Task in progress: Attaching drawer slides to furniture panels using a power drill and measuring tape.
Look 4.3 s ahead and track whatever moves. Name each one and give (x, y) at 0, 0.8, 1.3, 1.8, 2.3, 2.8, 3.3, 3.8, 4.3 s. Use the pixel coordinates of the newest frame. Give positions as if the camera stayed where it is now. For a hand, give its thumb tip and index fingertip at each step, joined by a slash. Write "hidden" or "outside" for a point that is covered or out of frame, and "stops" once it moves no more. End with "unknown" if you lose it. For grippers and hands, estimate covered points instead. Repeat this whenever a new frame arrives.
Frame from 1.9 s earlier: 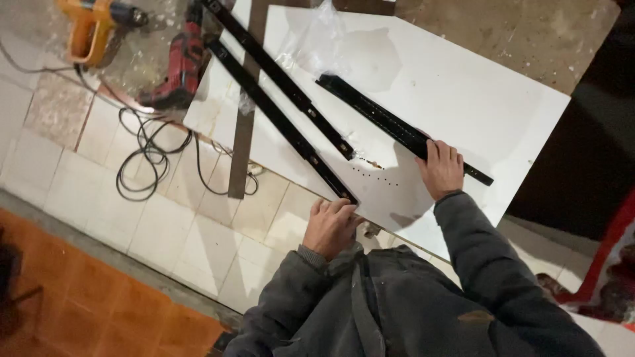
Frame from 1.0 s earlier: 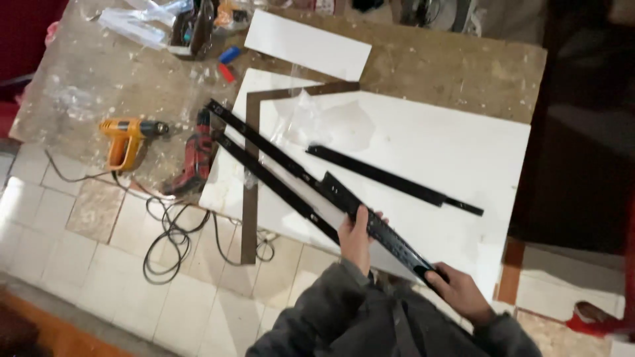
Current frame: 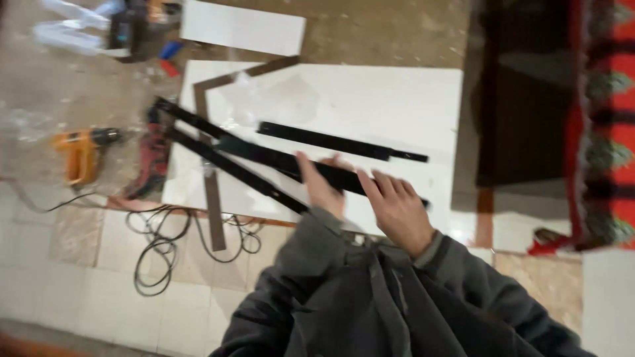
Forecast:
black drawer slide outer channel: (317, 173) (204, 165) (192, 164) (207, 172) (146, 181) (261, 184) (287, 186) (287, 178) (294, 180)
thin black inner slide rail: hidden (420, 198) (406, 193) (403, 207) (450, 199) (374, 176) (363, 165) (361, 161) (358, 162)
thin black inner slide rail: (349, 146) (349, 146) (349, 146) (349, 146) (349, 146) (349, 146) (349, 146) (346, 140) (351, 130)
left hand: (299, 156)/(332, 160) (145, 151)/(183, 151) (140, 154)/(181, 154) (165, 163)/(204, 163) (81, 174)/(130, 170) (279, 185)/(257, 173) (303, 198)/(304, 178) (317, 193)/(310, 169) (334, 157)/(334, 139)
right hand: (379, 193)/(364, 170) (435, 208)/(464, 200) (375, 195)/(371, 179) (384, 201)/(385, 197) (453, 197)/(445, 194) (369, 175)/(367, 170) (375, 163)/(370, 157) (405, 155)/(407, 147) (409, 157)/(404, 147)

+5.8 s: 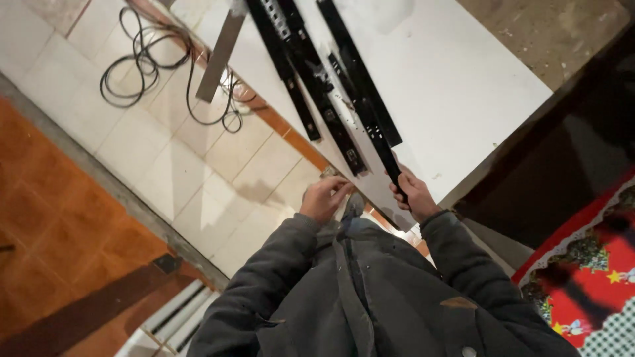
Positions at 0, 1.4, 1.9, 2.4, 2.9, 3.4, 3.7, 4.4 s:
thin black inner slide rail: (363, 127) (232, 329) outside outside outside outside outside outside
thin black inner slide rail: (374, 129) (231, 330) outside outside outside outside outside outside
left hand: (349, 186)/(348, 182) (251, 338)/(249, 318) outside outside outside outside outside outside
right hand: (400, 175)/(387, 174) (313, 332)/(285, 320) outside outside outside outside outside outside

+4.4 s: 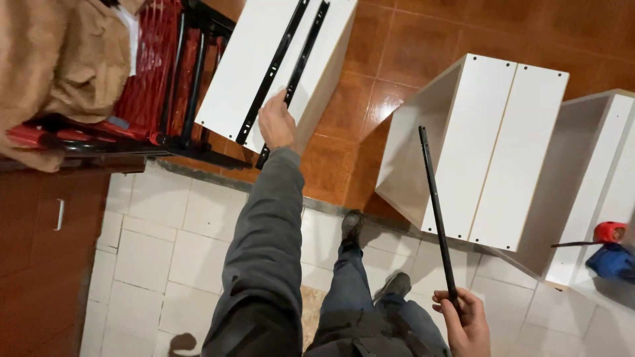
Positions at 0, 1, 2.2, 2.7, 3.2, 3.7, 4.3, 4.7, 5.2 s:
thin black inner slide rail: (440, 223) (470, 194) (477, 158) (497, 154) (495, 159) (479, 218) (505, 178) (507, 162) (497, 160)
left hand: (283, 104)/(283, 90) (435, 227)/(432, 215) (463, 222)/(463, 212) (482, 207)/(488, 186) (437, 203)/(438, 188) (428, 293)/(426, 280) (444, 309)/(448, 298) (461, 269)/(463, 260) (448, 238)/(450, 231)
right hand: (448, 303)/(454, 290) (468, 278)/(460, 270) (470, 256)/(471, 244) (480, 248)/(482, 239) (472, 244)/(476, 239) (469, 248)/(473, 247) (474, 248)/(481, 244) (477, 250)/(482, 245) (475, 247)/(477, 242)

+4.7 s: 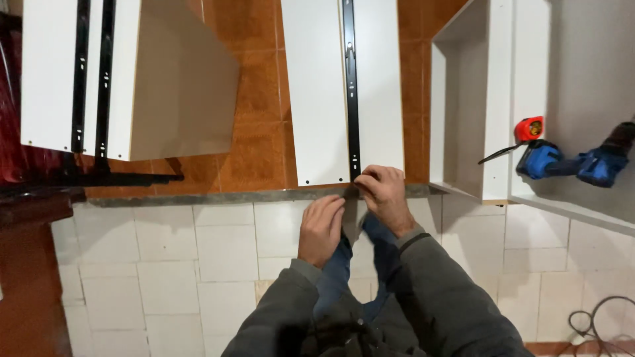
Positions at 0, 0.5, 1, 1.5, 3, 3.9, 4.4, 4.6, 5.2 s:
left hand: (340, 212)/(339, 202) (320, 183)/(319, 174) (314, 202)/(312, 193) (350, 156)/(346, 140) (363, 126)/(351, 101) (296, 169)/(287, 157) (311, 209)/(303, 199) (307, 212)/(298, 202) (297, 217)/(289, 207)

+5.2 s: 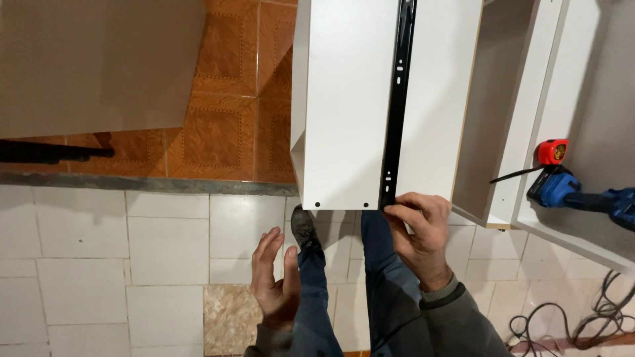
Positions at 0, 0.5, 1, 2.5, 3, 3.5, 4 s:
thin black inner slide rail: (399, 71) (398, 72) (396, 67) (397, 68) (397, 67) (397, 58) (397, 56)
left hand: (292, 249)/(281, 235) (291, 246)/(280, 230) (288, 242)/(276, 224) (285, 239)/(269, 221) (417, 160)/(403, 123) (405, 123)/(399, 89) (404, 120)/(398, 88)

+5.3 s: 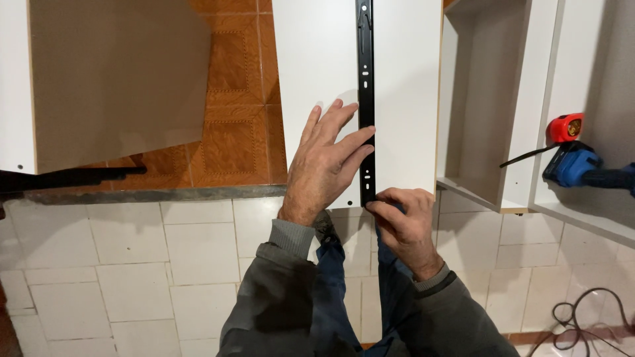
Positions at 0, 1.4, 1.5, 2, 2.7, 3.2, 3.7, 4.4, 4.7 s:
thin black inner slide rail: (365, 74) (364, 60) stops
blue cordless drill: (625, 177) (625, 177) (625, 177) (613, 181) (517, 289) (539, 350) outside outside outside
left hand: (370, 152)/(373, 135) (417, 210)/(423, 178) (468, 236)/(480, 205) (604, 220)/(613, 198) (610, 237)/(580, 199) outside outside outside outside
right hand: (373, 211)/(370, 205) (457, 238)/(471, 240) (483, 226)/(489, 227) (602, 174)/(623, 178) (473, 288)/(466, 279) (557, 345)/outside outside outside outside

